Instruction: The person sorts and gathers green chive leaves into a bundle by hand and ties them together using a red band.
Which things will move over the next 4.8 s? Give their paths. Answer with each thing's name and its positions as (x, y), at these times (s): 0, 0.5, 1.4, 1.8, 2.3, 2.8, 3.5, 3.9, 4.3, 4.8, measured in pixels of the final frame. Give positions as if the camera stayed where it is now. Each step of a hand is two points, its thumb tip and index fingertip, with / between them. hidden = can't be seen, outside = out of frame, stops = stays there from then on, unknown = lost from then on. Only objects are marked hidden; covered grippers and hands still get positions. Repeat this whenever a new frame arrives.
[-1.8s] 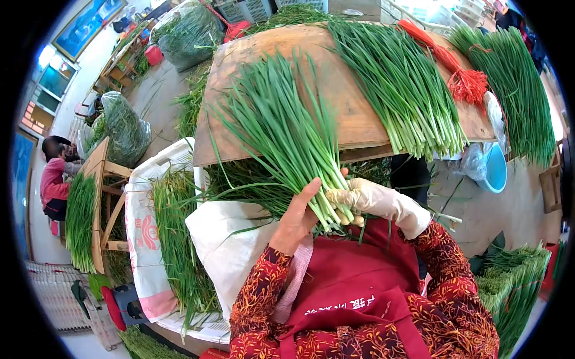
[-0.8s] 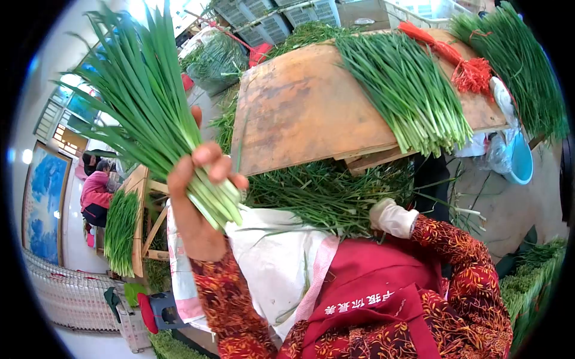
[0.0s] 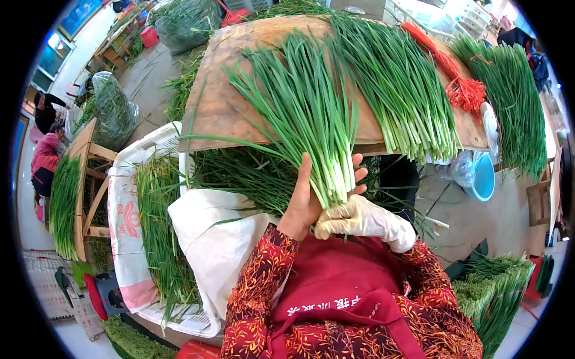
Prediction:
small bunch of green chives: (313, 121) (302, 115) (289, 162) (268, 142) outside (206, 45) (142, 101) (162, 101) (449, 55) (443, 78)
left hand: (301, 151)/(348, 148) (333, 178)/(345, 168) (292, 184)/(321, 175) (290, 164)/(297, 149) (309, 57)/(291, 34) (235, 48)/(241, 32) (143, 70)/(150, 62) (133, 57)/(140, 50) (467, 28)/(462, 37) (445, 68)/(444, 78)
right hand: (323, 230)/(324, 233) (356, 175)/(353, 182) (325, 230)/(317, 221) (302, 205)/(291, 185) (293, 82)/(281, 48) (227, 99)/(231, 103) (203, 179)/(198, 126) (329, 241)/(324, 243) (498, 176)/(488, 169) (452, 104)/(440, 104)

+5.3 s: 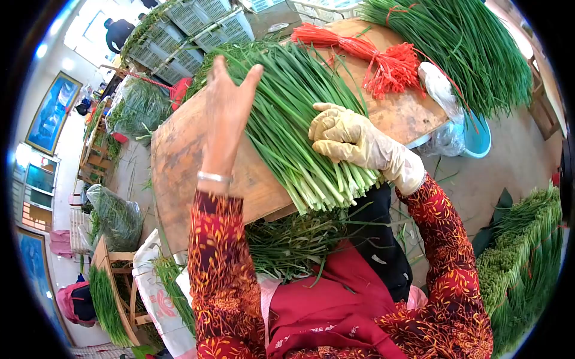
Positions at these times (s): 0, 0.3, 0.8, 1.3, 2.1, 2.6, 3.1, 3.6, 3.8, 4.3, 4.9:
large bundle of green chives: (295, 121) (295, 123) (302, 125) (293, 116) (292, 121) (270, 143) (243, 160) (243, 173) (250, 161) (266, 147) (266, 147)
left hand: (262, 63)/(225, 56) (319, 93)/(328, 78) (322, 98)/(328, 96) (219, 65)/(221, 41) (246, 80)/(235, 73) (262, 149)/(252, 135) (231, 172)/(235, 158) (202, 167)/(197, 130) (272, 150)/(280, 121) (302, 127)/(310, 103) (307, 118)/(305, 111)
right hand: (321, 151)/(322, 152) (321, 148)/(324, 149) (349, 196)/(350, 188) (431, 198)/(424, 199) (309, 123)/(325, 93) (277, 161)/(300, 119) (254, 173)/(279, 130) (288, 148)/(307, 121) (330, 232)/(318, 229) (353, 71)/(350, 63) (372, 49)/(385, 47)

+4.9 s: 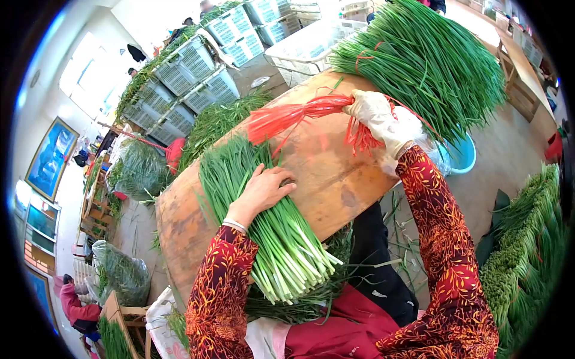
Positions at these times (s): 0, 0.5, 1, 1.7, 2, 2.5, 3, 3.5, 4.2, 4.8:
large bundle of green chives: (261, 215) (261, 215) (261, 215) (261, 215) (261, 215) (261, 215) (261, 215) (261, 215) (264, 219) (261, 257)
bunch of red plastic bands: (325, 106) (360, 43) (356, 68) (338, 85) (333, 86) (335, 126) stops
single red plastic band: hidden hidden hidden (326, 131) (280, 217) (309, 347) (296, 353) outside (341, 263) (287, 239)
left hand: (293, 187)/(291, 179) (284, 186)/(276, 186) (339, 142)/(322, 121) (323, 147)/(319, 134) (207, 329)/(196, 320) (303, 348)/(301, 339) (277, 351)/(283, 344) outside/(243, 351) (228, 252)/(228, 237) (223, 289)/(229, 271)
right hand: (344, 108)/(355, 103) (380, 58)/(388, 54) (376, 89)/(345, 86) (349, 109)/(335, 118) (345, 100)/(341, 110) outside/(288, 327) outside/(299, 350) outside/(268, 355) (287, 197)/(291, 198) (287, 244)/(286, 234)

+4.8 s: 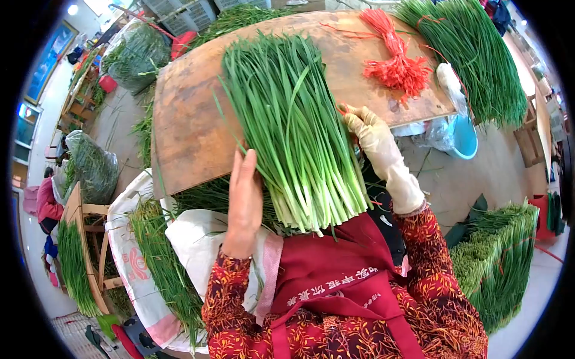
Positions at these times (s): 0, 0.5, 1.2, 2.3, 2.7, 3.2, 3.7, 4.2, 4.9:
large bundle of green chives: (292, 133) (291, 134) (291, 134) (253, 105) (251, 95) (250, 98) (260, 97) (251, 100) (264, 90)
single red plastic band: (344, 112) (390, 206) (258, 185) hidden hidden (225, 132) (224, 130) (223, 129) (218, 138)
left hand: (248, 151)/(254, 136) (275, 198)/(277, 194) (250, 183)/(260, 180) (219, 114)/(207, 119) (193, 111)/(198, 110) (248, 162)/(217, 123) (242, 160)/(212, 118) (231, 150)/(221, 123) (245, 152)/(213, 118)
right hand: (346, 115)/(340, 110) (346, 170)/(343, 170) (348, 169)/(352, 176) (237, 135)/(247, 144) (232, 138)/(243, 150) (222, 134)/(230, 144) (201, 136)/(212, 144) (174, 105)/(181, 113) (190, 113)/(191, 116)

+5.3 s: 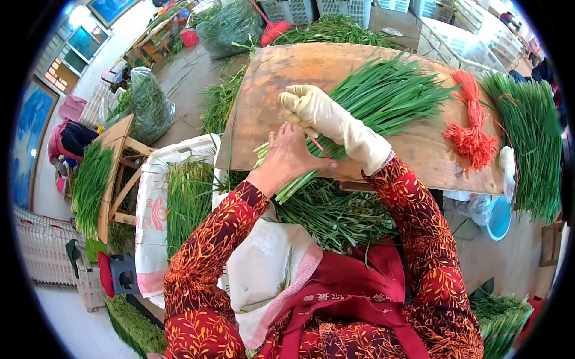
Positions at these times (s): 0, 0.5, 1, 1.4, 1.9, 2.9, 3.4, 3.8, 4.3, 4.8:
large bundle of green chives: (350, 117) (343, 122) (345, 115) (347, 114) (336, 121) (315, 125) (314, 126) (312, 126) (323, 120) (339, 112)
single red plastic band: (318, 146) (313, 141) (312, 132) (320, 148) (318, 135) (304, 117) (302, 116) (300, 117) (319, 140) (306, 131)
left hand: (333, 166)/(305, 132) (327, 158)/(298, 121) (328, 160)/(298, 121) (328, 159)/(299, 125) (295, 115)/(306, 113) (299, 114)/(298, 112) (300, 118)/(298, 109) (295, 118)/(301, 112) (291, 116)/(290, 111) (292, 109)/(291, 106)
right hand: (278, 96)/(285, 111) (339, 69)/(332, 71) (305, 136)/(306, 126) (288, 117)/(294, 114) (304, 114)/(309, 114) (305, 120)/(311, 120) (304, 120)/(311, 121) (303, 118)/(310, 119) (302, 119)/(307, 116) (312, 137)/(306, 119)

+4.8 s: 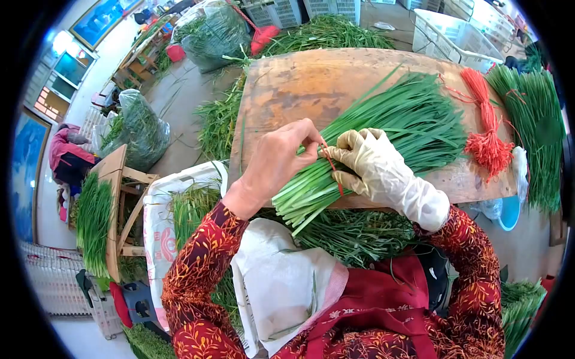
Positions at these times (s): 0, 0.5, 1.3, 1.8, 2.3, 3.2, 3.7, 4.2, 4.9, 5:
large bundle of green chives: (368, 144) (389, 141) (404, 141) (380, 156) (372, 185) (357, 181) (347, 161) (401, 86) (428, 92) (425, 90)
single red plastic band: (332, 169) (338, 176) (338, 174) (338, 173) (362, 207) (372, 239) (377, 250) (389, 161) stops
left hand: (314, 144)/(312, 140) (310, 152)/(311, 144) (342, 191)/(333, 137) (319, 164)/(311, 155) (337, 224)/(332, 204) (364, 252)/(351, 226) (378, 262)/(357, 233) (394, 170)/(377, 133) (397, 165)/(392, 130) (396, 161)/(392, 127)
right hand: (338, 174)/(330, 152) (326, 154)/(323, 144) (317, 168)/(322, 164) (360, 216)/(341, 217) (384, 236)/(363, 222) (386, 259)/(390, 210) (381, 267)/(396, 191) (397, 167)/(398, 131) (400, 170)/(398, 136) (394, 166)/(400, 132)

